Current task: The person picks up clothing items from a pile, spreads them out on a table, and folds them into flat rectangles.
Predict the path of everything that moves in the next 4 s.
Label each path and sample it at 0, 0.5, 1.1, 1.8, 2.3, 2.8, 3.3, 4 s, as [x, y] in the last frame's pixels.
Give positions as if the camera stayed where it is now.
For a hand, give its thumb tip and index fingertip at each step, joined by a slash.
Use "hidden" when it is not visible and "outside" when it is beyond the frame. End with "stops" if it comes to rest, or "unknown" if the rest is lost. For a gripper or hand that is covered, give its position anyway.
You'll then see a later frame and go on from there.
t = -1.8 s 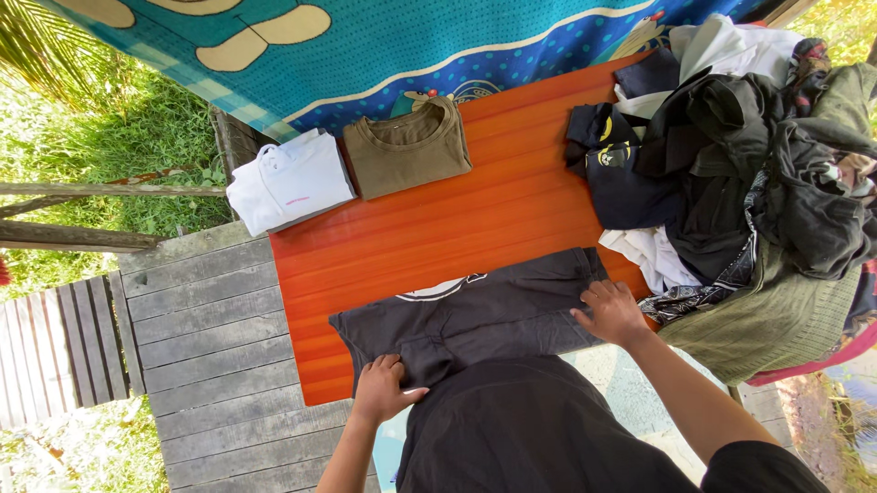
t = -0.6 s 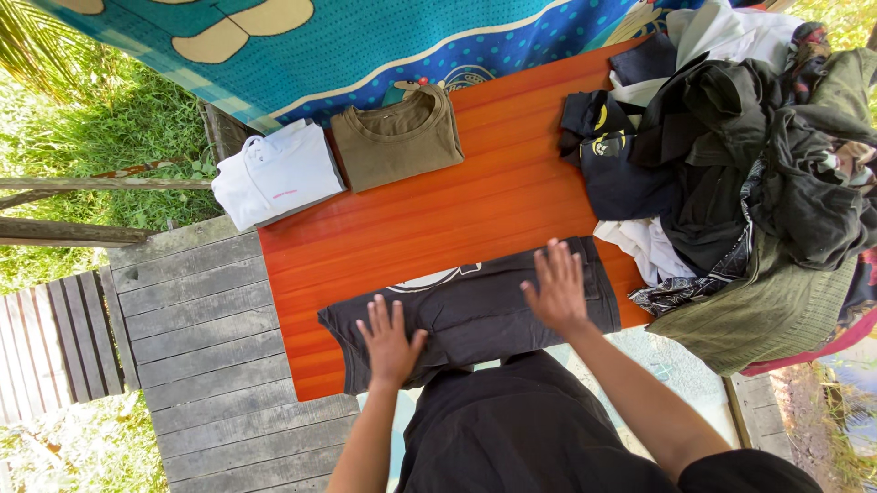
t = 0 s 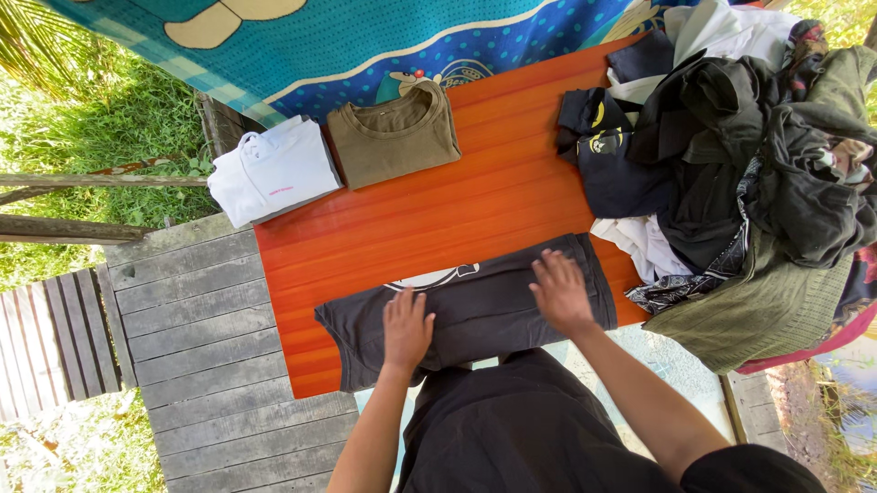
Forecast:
dark gray T-shirt with white print: [469, 311] [469, 311] [462, 307] [450, 292] [449, 281] stops
left hand: [438, 319]/[419, 291] [447, 324]/[434, 286] [395, 328]/[354, 287] [399, 284]/[354, 248] [358, 322]/[345, 317] [364, 328]/[354, 319] [374, 348]/[373, 343] [350, 283]/[344, 271]
right hand: [527, 291]/[537, 259] [510, 306]/[510, 257] [541, 289]/[549, 237] [500, 249]/[528, 203] [436, 308]/[429, 290] [411, 306]/[407, 303] [421, 308]/[417, 301] [391, 276]/[398, 274]

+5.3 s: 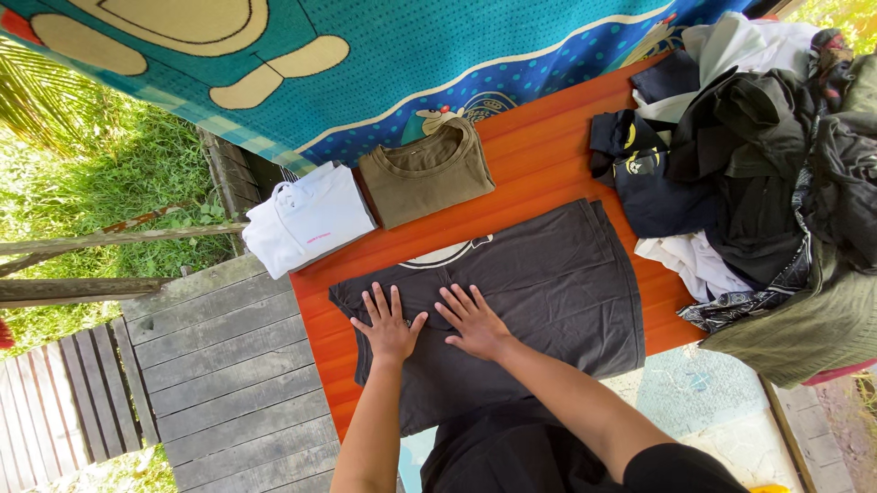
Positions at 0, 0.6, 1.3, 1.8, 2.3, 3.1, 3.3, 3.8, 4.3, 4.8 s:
dark gray T-shirt with white print: [491, 310] [485, 314] [487, 314] [493, 313] [486, 293] [486, 285] [483, 283] [485, 281] [488, 288] [481, 285]
left hand: [425, 314]/[391, 287] [432, 395]/[399, 382] [415, 411]/[385, 421] [399, 420]/[403, 416] [363, 334]/[371, 338] [369, 338]/[359, 339] [373, 340]/[366, 338] [365, 356]/[359, 343] [443, 328]/[425, 309] [467, 321]/[426, 294]
right hand: [446, 340]/[440, 300] [587, 373]/[592, 338] [620, 365]/[607, 357] [634, 328]/[628, 324] [610, 271]/[607, 270] [604, 239]/[611, 239] [584, 249]/[601, 260] [602, 294]/[607, 272] [550, 292]/[558, 265] [557, 284]/[572, 246]

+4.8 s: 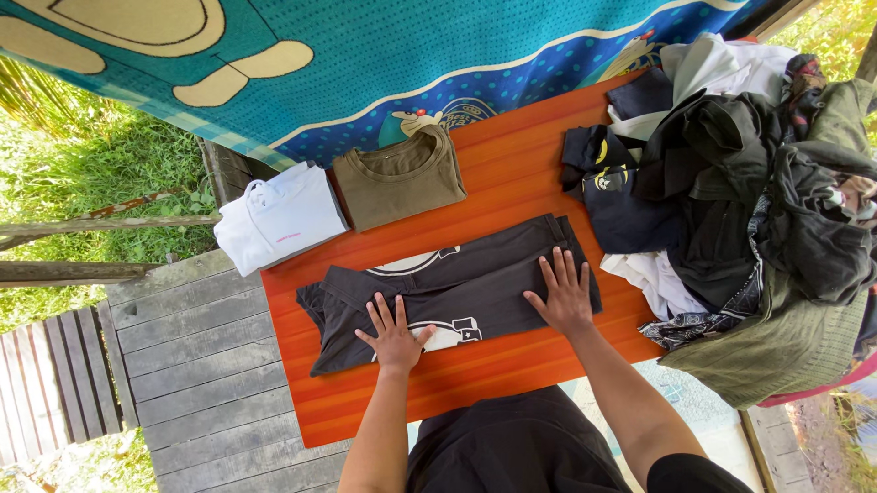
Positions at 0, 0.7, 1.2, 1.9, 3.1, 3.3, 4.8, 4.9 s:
left hand: [435, 327]/[397, 298] [361, 323]/[353, 320] [395, 364]/[385, 344] [359, 331]/[388, 324] [344, 350]/[347, 338] [348, 358]/[348, 357] [407, 359]/[385, 332] [410, 359]/[388, 331]
right hand: [526, 295]/[543, 258] [412, 301]/[412, 286] [351, 309]/[348, 286] [396, 321]/[392, 326] [427, 313]/[430, 272] [425, 318]/[433, 282] [557, 285]/[590, 268] [557, 284]/[584, 274]

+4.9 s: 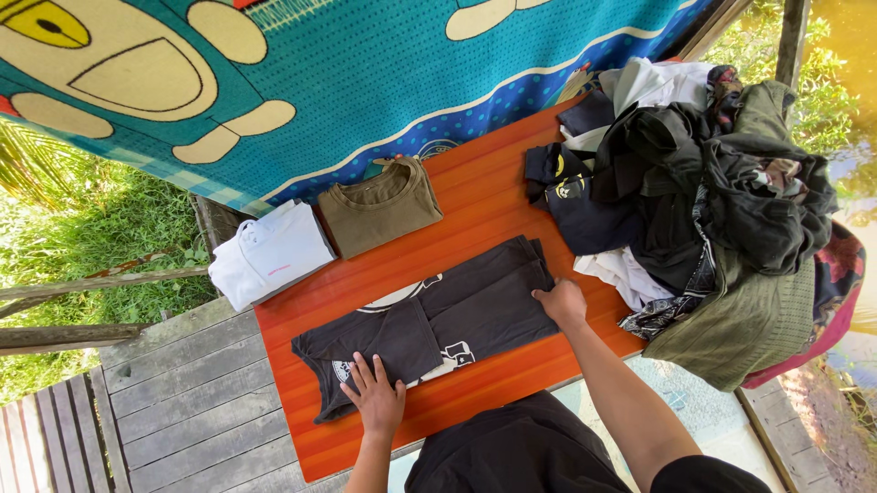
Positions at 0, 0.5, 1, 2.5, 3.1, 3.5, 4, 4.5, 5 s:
dark gray T-shirt with white print: [436, 323] [453, 321] [428, 336] [374, 352] [376, 351] [401, 346] [428, 348] stops
left hand: [401, 380]/[376, 354] [482, 346]/[457, 323] [465, 316]/[467, 307] [334, 374]/[320, 353] [346, 369]/[325, 348] [350, 350]/[328, 340] [384, 343]/[360, 328] [378, 334]/[374, 330] [381, 328]/[374, 316]
right hand: [535, 293]/[559, 281] [550, 289]/[548, 271] [475, 370]/[467, 330] [441, 355]/[441, 327] [406, 363]/[400, 328] [443, 361]/[456, 344] [462, 347]/[474, 326] [449, 301]/[454, 295] [438, 331]/[428, 308]

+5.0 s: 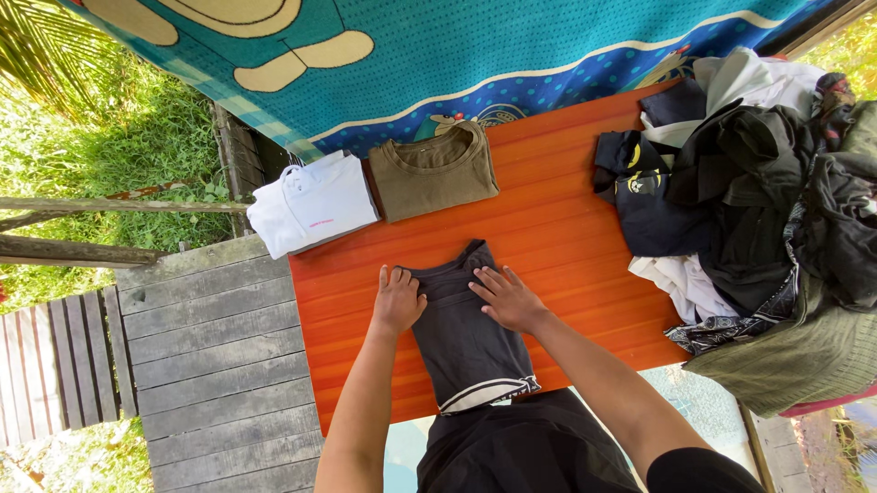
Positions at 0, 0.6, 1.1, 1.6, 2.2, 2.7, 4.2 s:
dark gray T-shirt with white print: [466, 330] [459, 324] [458, 318] [457, 313] [451, 317] [446, 301] [447, 302]
left hand: [421, 296]/[414, 282] [404, 287]/[399, 281] [418, 293]/[411, 274] [435, 285]/[410, 254] [414, 365]/[431, 348] [407, 335]/[414, 334] [415, 315]/[412, 321]
right hand: [482, 307]/[473, 282] [484, 283]/[469, 267] [496, 282]/[498, 265] [480, 293]/[481, 260] [518, 344]/[496, 326] [503, 316]/[500, 314] [427, 324]/[434, 286]

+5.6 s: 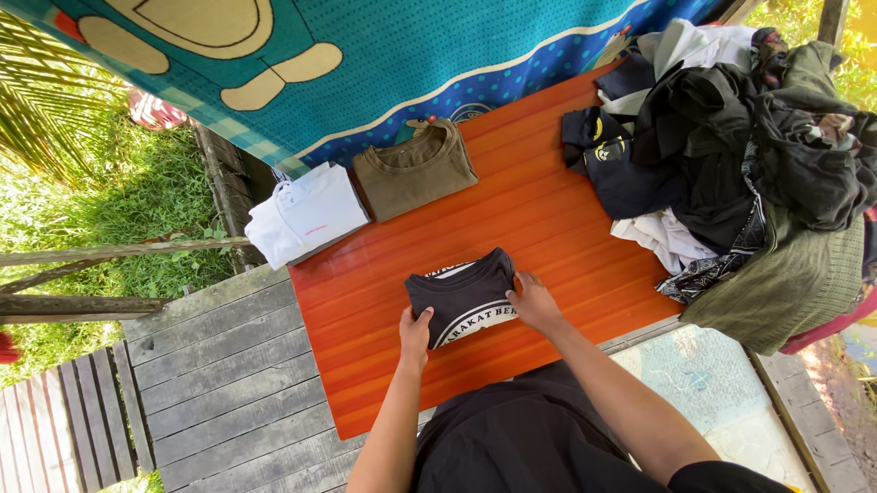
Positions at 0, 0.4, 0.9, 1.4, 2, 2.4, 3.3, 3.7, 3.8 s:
left hand: [428, 306]/[421, 300] [459, 325]/[443, 314] [465, 337]/[458, 323] [481, 341]/[477, 306] [475, 327]/[481, 299] [470, 321]/[446, 296] [438, 310]/[429, 306] [466, 311]/[449, 286] [464, 312]/[447, 287]
right hand: [511, 294]/[516, 274] [512, 285]/[521, 293] [508, 298]/[518, 289] [508, 298]/[515, 302] [509, 294]/[514, 291] [518, 283]/[524, 279] [499, 266]/[509, 254] [478, 301]/[483, 268] [479, 298]/[484, 266]

